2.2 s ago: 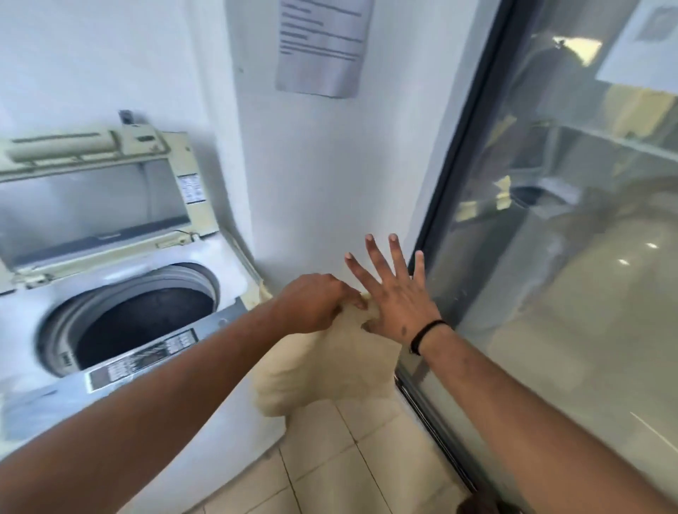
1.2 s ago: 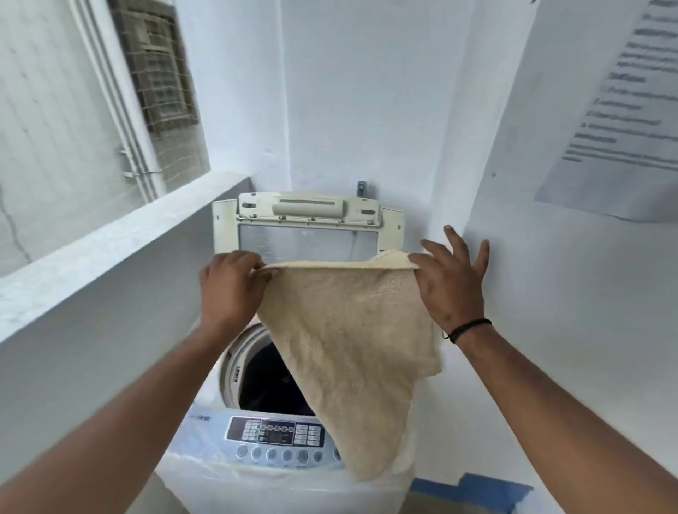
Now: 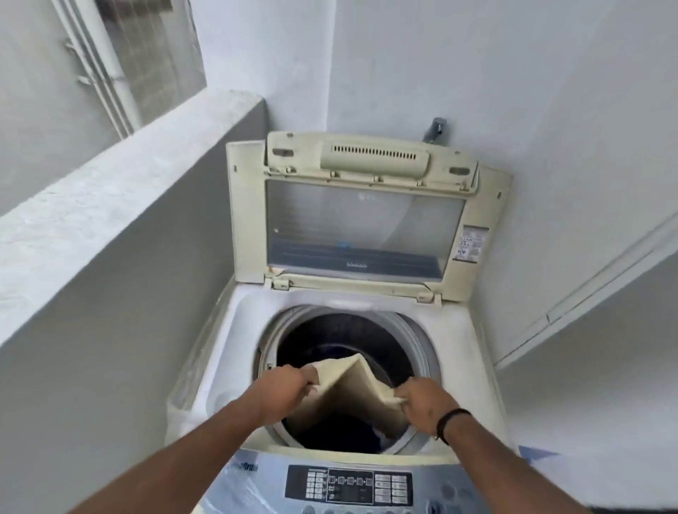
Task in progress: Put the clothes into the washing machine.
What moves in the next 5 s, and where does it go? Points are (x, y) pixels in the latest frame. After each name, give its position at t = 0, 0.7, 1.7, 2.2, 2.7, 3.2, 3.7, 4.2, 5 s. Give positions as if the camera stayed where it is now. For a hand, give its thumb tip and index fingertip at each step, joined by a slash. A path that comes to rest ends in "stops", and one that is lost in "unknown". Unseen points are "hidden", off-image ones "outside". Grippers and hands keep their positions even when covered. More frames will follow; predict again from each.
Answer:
beige towel: (350, 390) (334, 403) (331, 384) (331, 384) (331, 384) hidden hidden hidden hidden
left hand: (311, 387)/(314, 384) (303, 361)/(301, 361) (328, 414)/(328, 371) (339, 437)/(332, 440) outside outside unknown
right hand: (409, 409)/(404, 418) (368, 376)/(368, 378) (358, 393)/(371, 362) (426, 436)/(434, 424) outside unknown

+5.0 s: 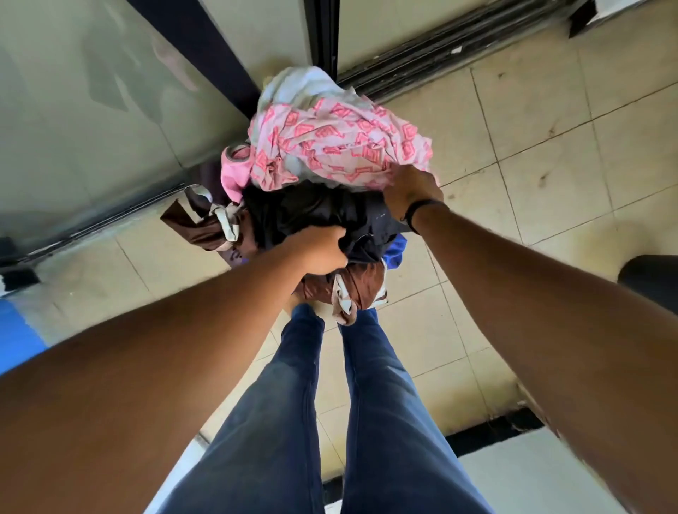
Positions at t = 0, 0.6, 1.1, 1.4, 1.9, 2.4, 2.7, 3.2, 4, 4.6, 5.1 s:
pink patterned garment: (339, 143) (364, 187) (354, 195) (346, 217) (310, 213) (171, 413) outside hidden hidden hidden hidden
left hand: (340, 260)/(342, 231) (355, 173)/(344, 173) (353, 218)/(353, 210) (336, 263)/(334, 257) (285, 235)/(277, 220) unknown
right hand: (392, 186)/(393, 171) (336, 287)/(337, 288) (360, 255)/(355, 255) (374, 208)/(370, 181) (332, 206)/(319, 192) (372, 319)/(341, 313) (333, 407)/(260, 355) (115, 357)/(153, 317) unknown

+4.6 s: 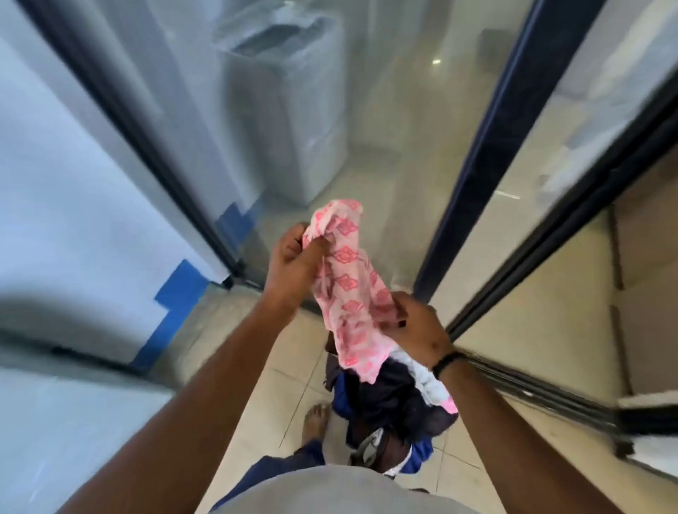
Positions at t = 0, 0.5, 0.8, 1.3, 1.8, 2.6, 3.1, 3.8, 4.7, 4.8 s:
pink patterned garment: (347, 291) (208, 329) (116, 408) outside outside outside outside outside stops
left hand: (328, 237)/(327, 244) (119, 303)/(145, 311) (72, 334)/(90, 324) (8, 457)/outside outside outside outside outside outside outside
right hand: (376, 327)/(377, 304) (241, 245)/(265, 258) outside/(34, 299) outside outside outside outside outside outside (38, 362)/(53, 353)

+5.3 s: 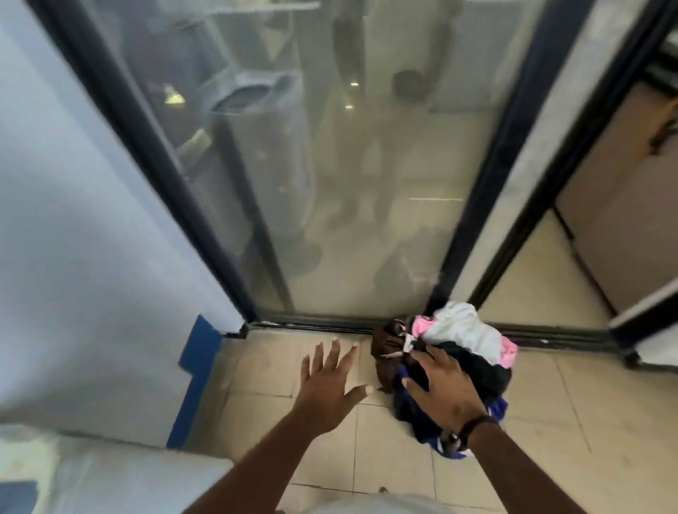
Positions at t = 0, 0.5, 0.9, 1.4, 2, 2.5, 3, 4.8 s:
black garment: (477, 371) (477, 371) (477, 371) (461, 355) (466, 349) (461, 348) (458, 355) (447, 368)
left hand: (372, 385)/(356, 342) (438, 349)/(433, 317) (470, 364)/(470, 340) (465, 364)/(462, 362) (460, 357)/(448, 350) (488, 389)/(478, 384) (454, 335)/(446, 330) (453, 374)/(430, 374)
right hand: (409, 380)/(415, 350) (485, 363)/(493, 350) (491, 363)/(500, 356) (483, 386)/(483, 384) (462, 377)/(453, 372) (458, 351)/(477, 351) (451, 376)/(440, 367) (430, 379)/(421, 381)

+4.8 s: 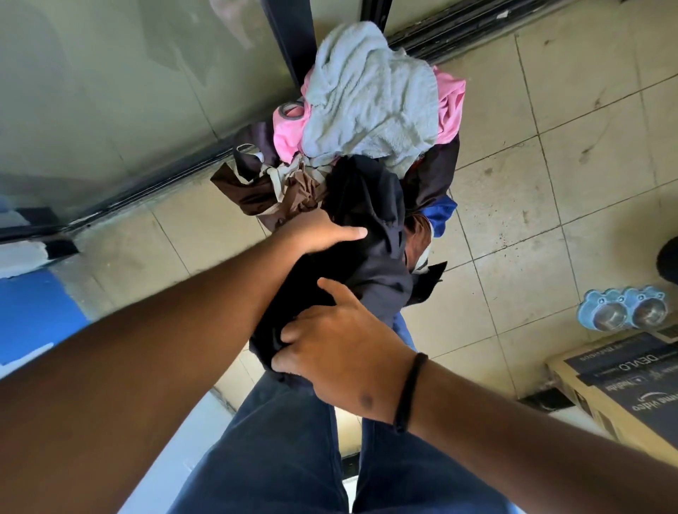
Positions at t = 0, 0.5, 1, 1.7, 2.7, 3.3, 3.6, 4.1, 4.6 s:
black garment: (350, 260) (361, 244) (349, 315) (321, 235) hidden hidden hidden hidden hidden
right hand: (313, 363)/(294, 379) (304, 347)/(298, 365) (328, 202)/(326, 192) (308, 288)/(305, 297) unknown

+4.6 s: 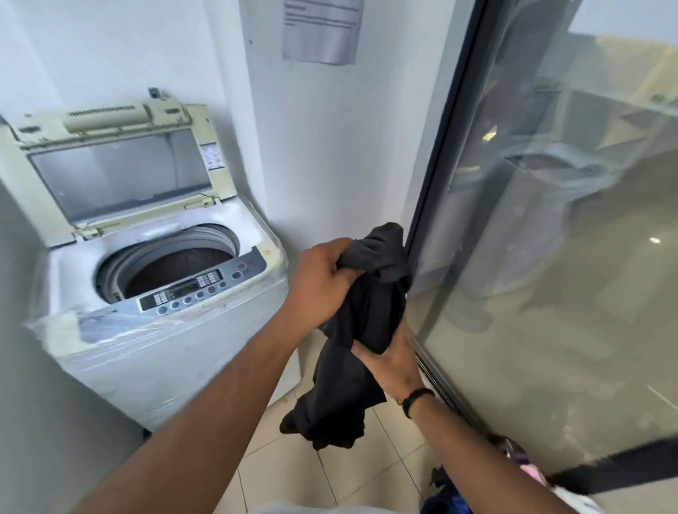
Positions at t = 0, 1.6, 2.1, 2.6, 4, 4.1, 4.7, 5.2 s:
black garment: (355, 334) (188, 200) (148, 174) (111, 149) (164, 257) (166, 255) (175, 281) (181, 292)
right hand: (342, 342)/(387, 297) (214, 235)/(263, 186) unknown

